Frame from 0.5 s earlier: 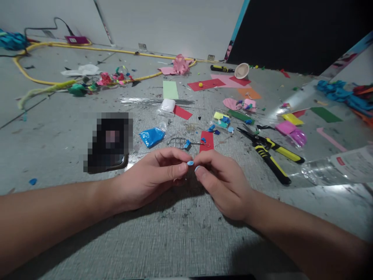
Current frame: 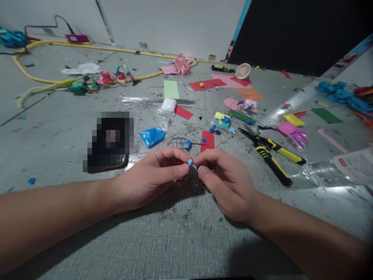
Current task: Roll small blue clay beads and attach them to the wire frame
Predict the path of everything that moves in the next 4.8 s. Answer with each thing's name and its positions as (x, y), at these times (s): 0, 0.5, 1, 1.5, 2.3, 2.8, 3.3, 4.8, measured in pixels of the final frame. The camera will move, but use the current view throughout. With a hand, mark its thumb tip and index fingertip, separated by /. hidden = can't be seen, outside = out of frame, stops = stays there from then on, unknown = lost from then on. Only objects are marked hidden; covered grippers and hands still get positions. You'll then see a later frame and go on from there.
small light blue clay bead: (190, 162) (189, 162) (190, 166) stops
left hand: (193, 170)/(190, 166) (193, 171)/(191, 162) (195, 174)/(189, 166) (196, 177)/(189, 171) (196, 179)/(189, 174) (196, 179)/(188, 176) (197, 178)/(190, 173) (195, 175)/(189, 172)
right hand: (198, 172)/(194, 170) (197, 168)/(199, 180) (193, 168)/(206, 190) (194, 168)/(209, 189) (194, 169)/(210, 190) (193, 170)/(209, 190) (192, 171)/(209, 191) (191, 173)/(197, 186)

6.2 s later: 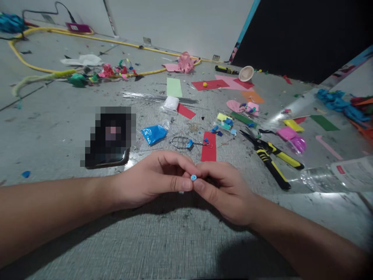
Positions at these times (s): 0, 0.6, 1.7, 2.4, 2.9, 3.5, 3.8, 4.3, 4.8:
racket-shaped wire frame with blue clay: (186, 143) (186, 143) (186, 143) (186, 143) (186, 145) (177, 144) (183, 137) (193, 151) (192, 153)
small light blue clay bead: (194, 177) (193, 183) (192, 166) (202, 149) (199, 151) (199, 151) (199, 151) (198, 156) (196, 157)
left hand: (198, 187)/(198, 181) (196, 192)/(195, 189) (196, 169)/(206, 171) (184, 152)/(189, 144) (180, 152)/(174, 153) (182, 154)/(172, 145) (192, 146)/(174, 145) (200, 161)/(185, 158) (203, 162)/(186, 159)
right hand: (190, 186)/(195, 194) (194, 187)/(197, 196) (190, 171)/(204, 171) (202, 153)/(199, 151) (199, 156)/(196, 152) (198, 155)/(196, 152) (200, 155)/(196, 153) (201, 158)/(193, 154) (198, 160)/(194, 158)

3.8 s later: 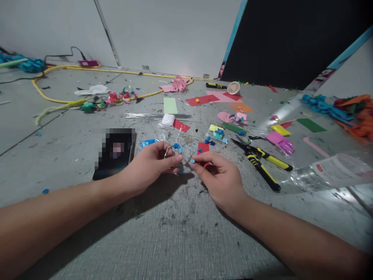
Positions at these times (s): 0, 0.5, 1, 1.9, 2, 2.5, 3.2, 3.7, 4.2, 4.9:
racket-shaped wire frame with blue clay: (175, 152) (181, 163) (180, 164) (179, 166) (179, 166) (179, 168) (178, 169) (178, 166) (180, 153) (182, 167)
small light blue clay bead: (192, 161) (191, 165) (189, 166) (185, 167) (185, 167) (186, 170) (184, 172) (183, 169) (186, 154) (184, 172)
small light blue clay piece: (181, 171) hidden hidden hidden hidden hidden hidden hidden (181, 173) (183, 181)
left hand: (186, 157)/(171, 157) (192, 169)/(181, 168) (194, 170)/(182, 169) (190, 168)/(180, 175) (190, 168)/(181, 176) (192, 171)/(183, 180) (192, 172)/(185, 180) (189, 169)/(187, 170) (181, 159)/(182, 144) (179, 167)/(185, 164)
right hand: (193, 165)/(190, 163) (194, 167)/(186, 164) (192, 169)/(187, 167) (188, 173)/(187, 172) (189, 172)/(187, 172) (186, 173)/(187, 175) (186, 174)/(188, 178) (189, 172)/(189, 175) (185, 172)/(185, 176) (188, 185)/(190, 191)

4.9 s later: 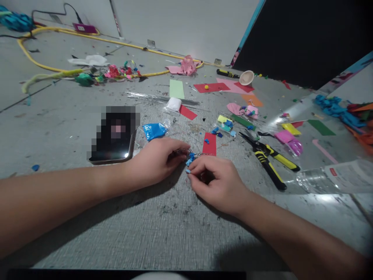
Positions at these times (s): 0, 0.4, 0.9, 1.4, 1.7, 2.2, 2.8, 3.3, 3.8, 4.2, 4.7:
racket-shaped wire frame with blue clay: (187, 156) (186, 155) (189, 142) stops
small light blue clay bead: (189, 162) (187, 158) (189, 152) (192, 145) stops
small light blue clay piece: (188, 171) (187, 170) (190, 162) hidden hidden hidden (192, 162) hidden hidden hidden (191, 163)
left hand: (184, 155)/(189, 153) (182, 152)/(186, 153) (181, 168)/(184, 165) (182, 178)/(176, 188) (182, 175)/(178, 176) (186, 170)/(184, 172) (191, 164)/(190, 168) (190, 166)/(186, 174) (189, 170)/(183, 173) (188, 172)/(179, 174) (189, 166)/(190, 166)
right hand: (193, 176)/(194, 181) (191, 174)/(189, 174) (195, 165)/(188, 165) (189, 173)/(185, 176) (189, 173)/(188, 177) (200, 154)/(196, 151) (194, 164)/(190, 166) (201, 164)/(200, 170) (198, 162)/(195, 164) (194, 165)/(195, 170) (195, 166)/(193, 170)

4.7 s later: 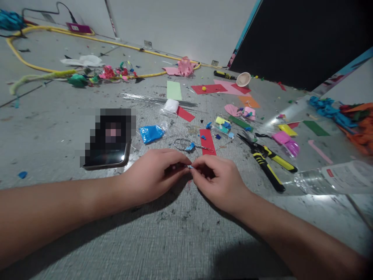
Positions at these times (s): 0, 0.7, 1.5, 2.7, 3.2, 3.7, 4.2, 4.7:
small light blue clay piece: (189, 166) (189, 164) (189, 162) (194, 166) (193, 166) (192, 166) (192, 166) (189, 176)
left hand: (187, 170)/(189, 170) (188, 173)/(188, 178) (185, 165)/(189, 166) (194, 172)/(187, 187) (196, 179)/(187, 188) (195, 176)/(189, 184) (192, 179)/(187, 183) (188, 178)/(187, 188)
right hand: (194, 170)/(192, 174) (193, 168)/(189, 172) (192, 169)/(188, 172) (201, 167)/(194, 165) (192, 182)/(183, 177) (194, 180)/(184, 177) (188, 179)/(191, 171) (182, 183)/(190, 173)

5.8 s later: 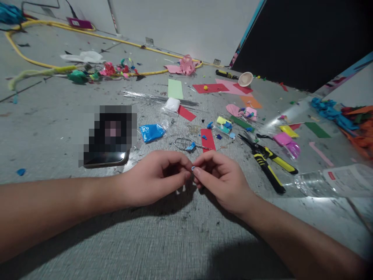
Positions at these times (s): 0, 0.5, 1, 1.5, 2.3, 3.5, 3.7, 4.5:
small light blue clay piece: (194, 168) (195, 165) (194, 165) (193, 166) (188, 151) (184, 146) stops
left hand: (195, 177)/(192, 182) (195, 172)/(190, 184) (195, 171)/(189, 185) (193, 168)/(187, 179) (194, 164)/(189, 157) (191, 159)/(185, 153) (190, 159)/(186, 153) (185, 159)/(185, 156)
right hand: (190, 172)/(193, 169) (192, 176)/(192, 167) (193, 174)/(194, 169) (202, 158)/(201, 163) (195, 164)/(193, 167) (194, 167)/(193, 172) (189, 175)/(191, 179) (184, 183)/(186, 188)

